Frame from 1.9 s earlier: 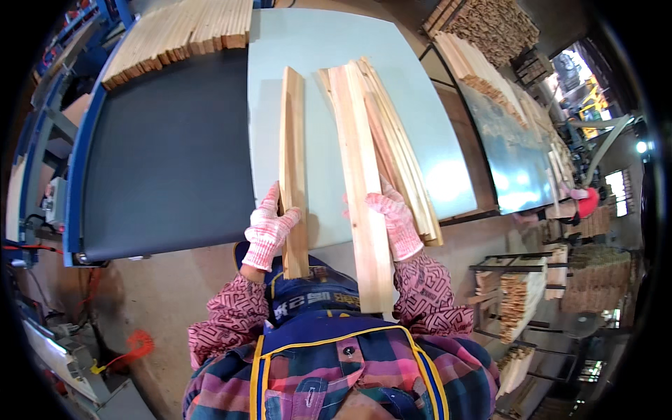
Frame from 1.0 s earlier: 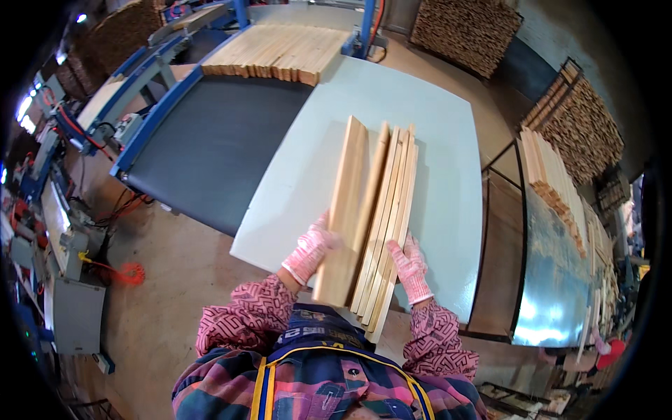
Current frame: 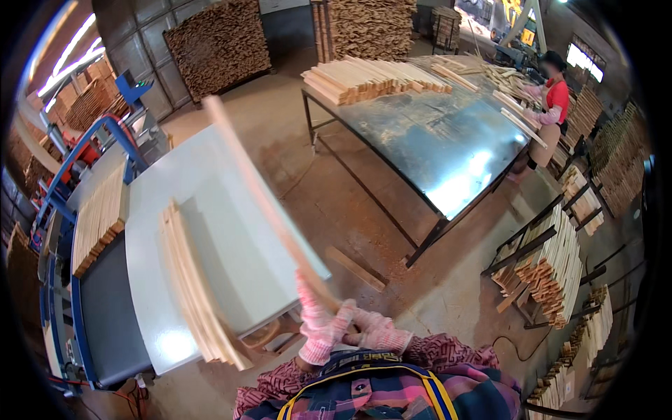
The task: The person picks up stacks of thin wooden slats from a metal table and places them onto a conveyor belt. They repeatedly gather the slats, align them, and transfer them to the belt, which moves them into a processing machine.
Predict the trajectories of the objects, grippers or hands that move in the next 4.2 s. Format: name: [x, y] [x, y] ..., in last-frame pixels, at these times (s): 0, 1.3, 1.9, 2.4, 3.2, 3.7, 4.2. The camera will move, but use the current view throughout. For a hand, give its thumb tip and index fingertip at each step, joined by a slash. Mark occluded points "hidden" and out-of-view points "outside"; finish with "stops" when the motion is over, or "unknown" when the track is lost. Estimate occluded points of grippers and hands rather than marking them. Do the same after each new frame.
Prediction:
single wooden slat: [271, 210] [345, 99] [325, 87] hidden hidden hidden hidden
left hand: [343, 305]/[293, 272] [350, 177]/[329, 170] [343, 162]/[322, 158] [314, 216]/[295, 218] outside outside outside
right hand: [341, 340]/[341, 306] [363, 128]/[372, 131] [344, 108]/[354, 103] [278, 207]/[287, 219] outside outside outside

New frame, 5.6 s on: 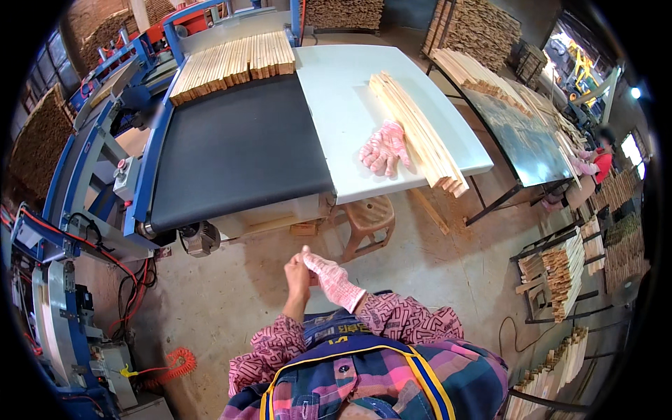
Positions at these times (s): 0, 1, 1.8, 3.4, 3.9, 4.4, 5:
pink work glove: [332, 279] [366, 299] [370, 298] [377, 261] [363, 153] [385, 143] [385, 143]
left hand: [304, 248]/[314, 257] [343, 253]/[342, 264] [321, 246]/[328, 260] [364, 214]/[359, 220] [338, 134]/[340, 143] [350, 172]/[339, 159] [346, 175]/[339, 166]
right hand: [313, 254]/[303, 258] [348, 271]/[340, 262] [347, 281]/[337, 272] [362, 247]/[358, 228] [404, 319]/[401, 320] [396, 346]/[392, 350] [374, 327]/[371, 325]

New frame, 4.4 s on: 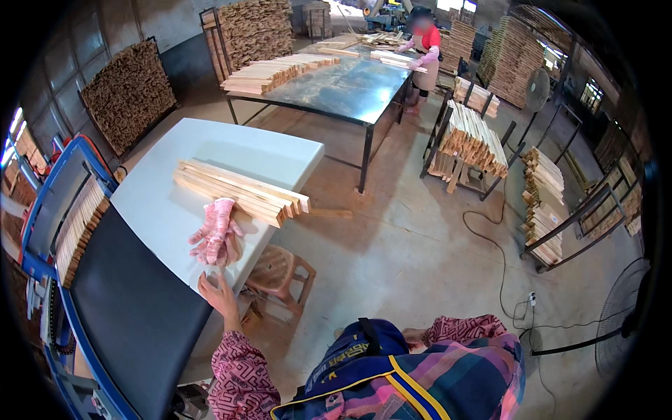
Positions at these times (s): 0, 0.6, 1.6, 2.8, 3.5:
left hand: [219, 275]/[203, 272] [220, 278]/[210, 275] [227, 281]/[216, 278] outside/[345, 419] [342, 406]/[336, 409]
right hand: [395, 345]/[395, 350] [363, 350]/[360, 350] [345, 342]/[345, 340] [233, 338]/[239, 348] [275, 335]/[277, 337]

